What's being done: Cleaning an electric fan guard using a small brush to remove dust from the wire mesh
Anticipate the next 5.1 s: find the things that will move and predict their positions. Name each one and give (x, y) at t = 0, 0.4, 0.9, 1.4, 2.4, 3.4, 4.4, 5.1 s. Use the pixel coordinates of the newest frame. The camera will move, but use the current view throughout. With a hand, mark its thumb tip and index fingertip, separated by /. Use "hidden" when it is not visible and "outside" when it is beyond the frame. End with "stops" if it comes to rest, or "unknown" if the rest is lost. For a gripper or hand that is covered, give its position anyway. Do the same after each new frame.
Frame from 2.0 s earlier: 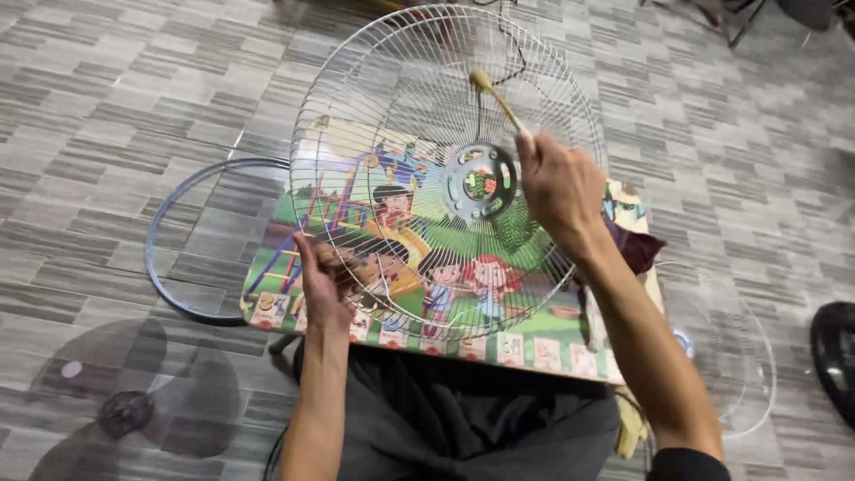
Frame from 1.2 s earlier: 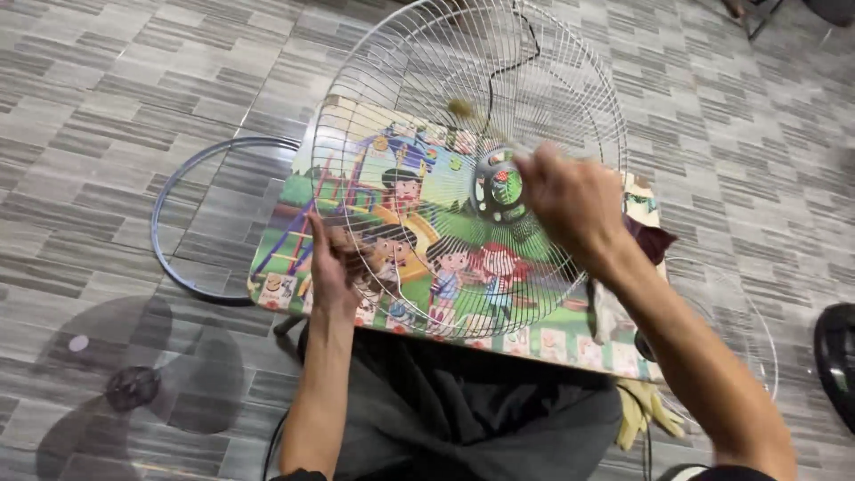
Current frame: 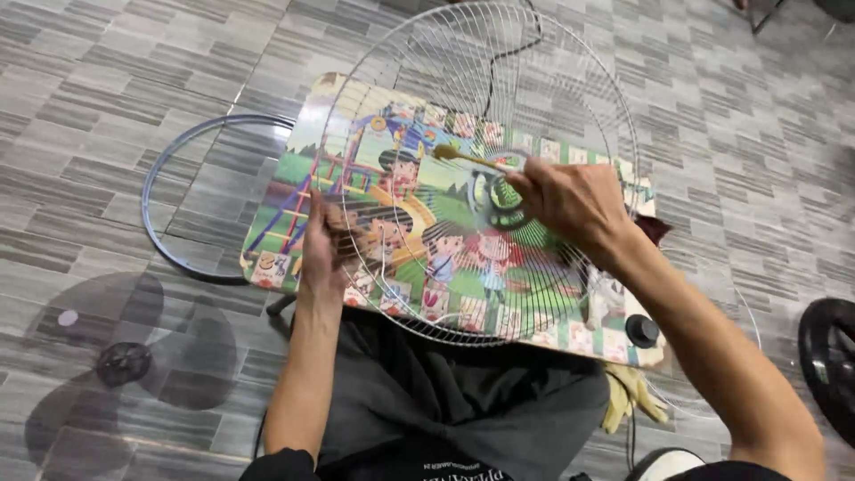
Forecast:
white wire rear fan guard: (481, 174) (482, 173) (481, 161) (469, 155) (464, 145) (392, 90) (391, 94) (401, 115)
small yellow brush with white handle: (481, 162) (485, 195) (474, 225) (489, 227) (518, 157) (499, 247) (515, 241) (471, 235)
left hand: (304, 185)/(332, 226) (309, 185)/(335, 227) (311, 182)/(339, 221) (297, 183)/(326, 222) (301, 194)/(336, 226) (278, 247)/(323, 265) (247, 230)/(290, 258) (254, 221)/(293, 251)
right hand: (528, 209)/(538, 204) (508, 197)/(532, 203) (508, 205)/(523, 212) (545, 227)/(546, 217) (528, 198)/(553, 214) (487, 283)/(493, 311) (528, 256)/(535, 282) (521, 253)/(529, 262)

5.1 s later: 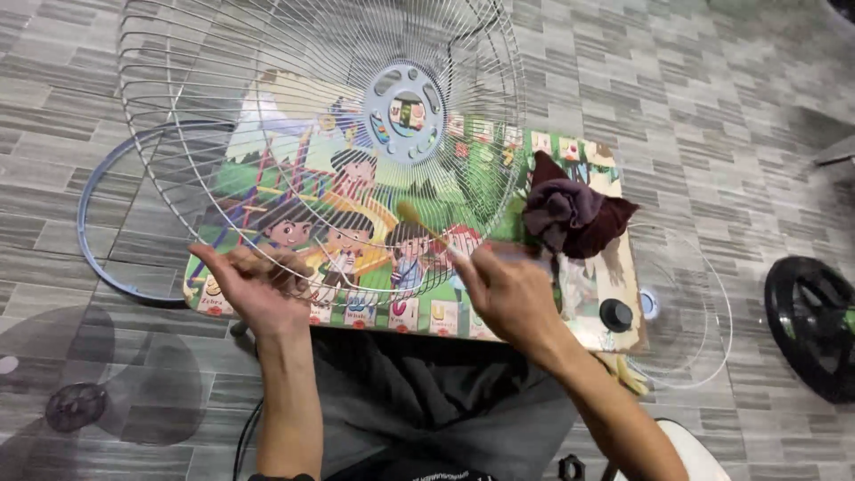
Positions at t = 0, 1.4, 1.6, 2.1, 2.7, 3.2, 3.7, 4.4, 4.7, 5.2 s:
white wire rear fan guard: (345, 118) (360, 147) (357, 156) (385, 163) (362, 126) (366, 124) (366, 126) (384, 139) (381, 135) (396, 144)
small yellow brush with white handle: (436, 237) (488, 217) (474, 221) (497, 140) (447, 108) (466, 82) (443, 94) (493, 60) (494, 66) (391, 227)
left hand: (190, 251)/(241, 277) (182, 228)/(231, 265) (183, 233)/(231, 262) (212, 256)/(257, 297) (235, 292)/(292, 313) (229, 301)/(288, 319) (225, 301)/(285, 319) (222, 292)/(283, 319) (228, 288)/(285, 308) (223, 261)/(274, 283)
right hand: (488, 251)/(497, 259) (526, 219)/(544, 207) (506, 223)/(529, 225) (495, 166)/(518, 195) (449, 156)/(470, 192) (466, 137)/(469, 173) (460, 137)/(465, 182) (498, 113)/(502, 154) (475, 148)/(488, 173) (432, 223)/(457, 233)

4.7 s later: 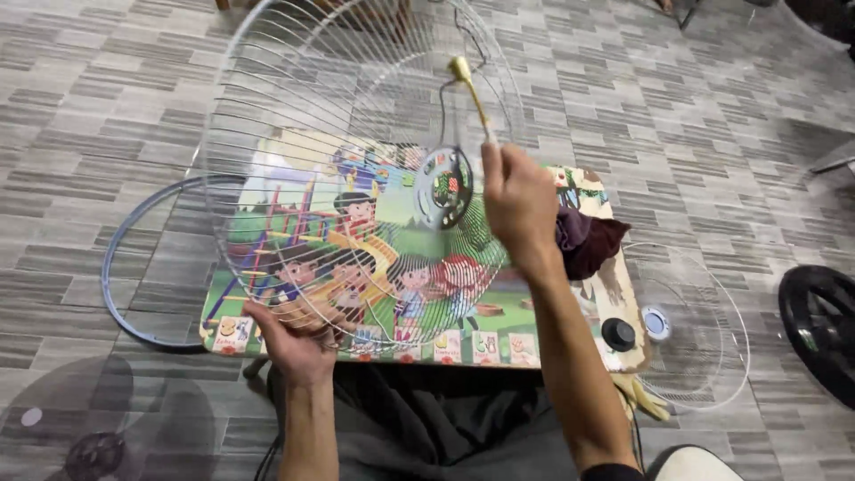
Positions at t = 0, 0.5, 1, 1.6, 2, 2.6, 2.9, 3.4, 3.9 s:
white wire rear fan guard: (379, 171) (393, 178) (393, 187) (383, 196) (380, 189) (348, 168) (357, 176) (352, 160) (349, 170)
small yellow brush with white handle: (477, 104) (392, 254) (451, 155) (435, 227) (443, 206) (481, 251) (523, 166) (474, 288) (531, 119)
left hand: (244, 318)/(296, 336) (239, 294)/(285, 312) (214, 284)/(268, 314) (211, 296)/(265, 326) (203, 298)/(257, 329) (188, 308)/(245, 338) (181, 302)/(227, 337) (184, 291)/(229, 327) (157, 292)/(212, 326)
right hand: (465, 177)/(480, 199) (429, 248)/(453, 255) (483, 188)/(506, 204) (460, 228)/(490, 247) (470, 247)/(499, 258) (493, 287)/(513, 301) (536, 190)/(558, 215) (495, 308)/(517, 325) (549, 153)/(568, 183)

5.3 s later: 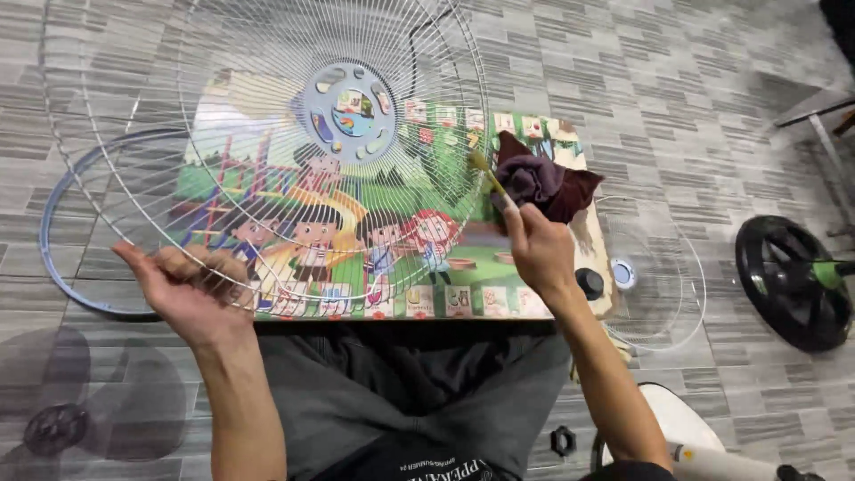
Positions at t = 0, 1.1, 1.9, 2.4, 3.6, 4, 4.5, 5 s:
white wire rear fan guard: (291, 118) (304, 121) (301, 107) (305, 117) (308, 133) (290, 137) (298, 149) (303, 159)
small yellow brush with white handle: (496, 184) (502, 165) (458, 250) (440, 272) (511, 173) (485, 229) (500, 216) (514, 125)
left hand: (112, 259)/(176, 289) (116, 257)/(173, 289) (150, 255)/(207, 287) (141, 257)/(201, 295) (109, 254)/(161, 290) (79, 242)/(139, 279) (73, 240)/(125, 287) (68, 240)/(106, 272)
right hand: (505, 226)/(510, 244) (516, 207)/(522, 236) (456, 280)/(470, 303) (471, 280)/(479, 297) (529, 201)/(545, 217) (523, 219)/(532, 227) (526, 217)/(548, 235) (541, 154)/(566, 180)

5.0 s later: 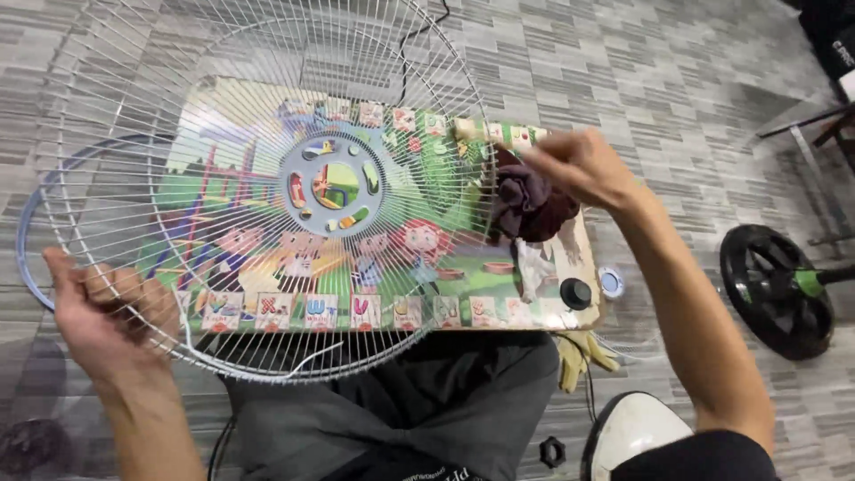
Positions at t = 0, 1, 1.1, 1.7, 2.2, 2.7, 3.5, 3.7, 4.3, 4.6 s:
white wire rear fan guard: (286, 176) (292, 117) (301, 125) (362, 113) (367, 143) (327, 116) (320, 130) (319, 137) (335, 150) (312, 138)
small yellow brush with white handle: (497, 140) (416, 89) (408, 91) (344, 141) (352, 162) (386, 247) outside (327, 136) (456, 70) (340, 242)
left hand: (40, 267)/(81, 299) (99, 294)/(173, 326) (111, 295)/(187, 323) (158, 241)/(227, 278) (158, 222)/(227, 264) (116, 222)/(197, 250) (134, 270)/(190, 304) (133, 268)/(207, 304) (132, 291)/(202, 317) (126, 280)/(196, 297)
right hand: (525, 169)/(550, 193) (451, 140)/(468, 183) (445, 129)/(462, 175) (385, 157)/(425, 190) (386, 203)/(433, 223) (411, 257)/(451, 269) (444, 52)/(464, 108) (368, 190)/(395, 208) (468, 124)/(481, 162) (380, 244)/(403, 262)

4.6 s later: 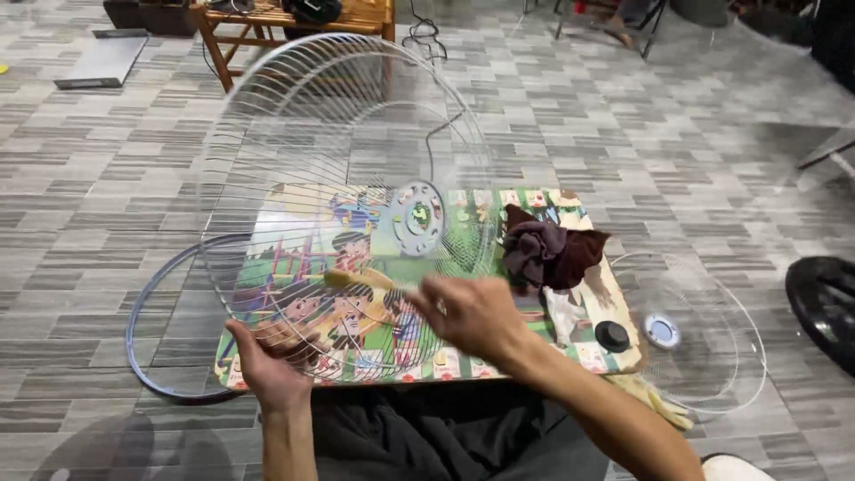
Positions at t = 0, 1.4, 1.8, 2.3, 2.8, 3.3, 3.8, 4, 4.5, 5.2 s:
white wire rear fan guard: (358, 208) (396, 211) (359, 188) (350, 185) (351, 194) (365, 198) (354, 188) (375, 199) (348, 198) (318, 199)
small yellow brush with white handle: (382, 285) (391, 104) (360, 180) (368, 283) (423, 69) (386, 153) (388, 199) (419, 148) (462, 124) (445, 127)
left hand: (227, 325)/(274, 339) (246, 278)/(303, 297) (242, 263)/(298, 289) (227, 256)/(285, 278) (214, 289)/(256, 320) (221, 296)/(264, 321) (201, 299)/(245, 306) (199, 311)/(249, 344) (200, 337)/(242, 343) (170, 369)/(221, 365)
right hand: (413, 283)/(435, 298) (421, 153)/(445, 174) (394, 217)/(428, 227) (404, 271)/(426, 276) (430, 124)/(455, 146) (398, 162)/(425, 187) (408, 230)/(427, 258) (443, 187)/(455, 202) (465, 162)/(470, 199) (446, 165)/(449, 206)

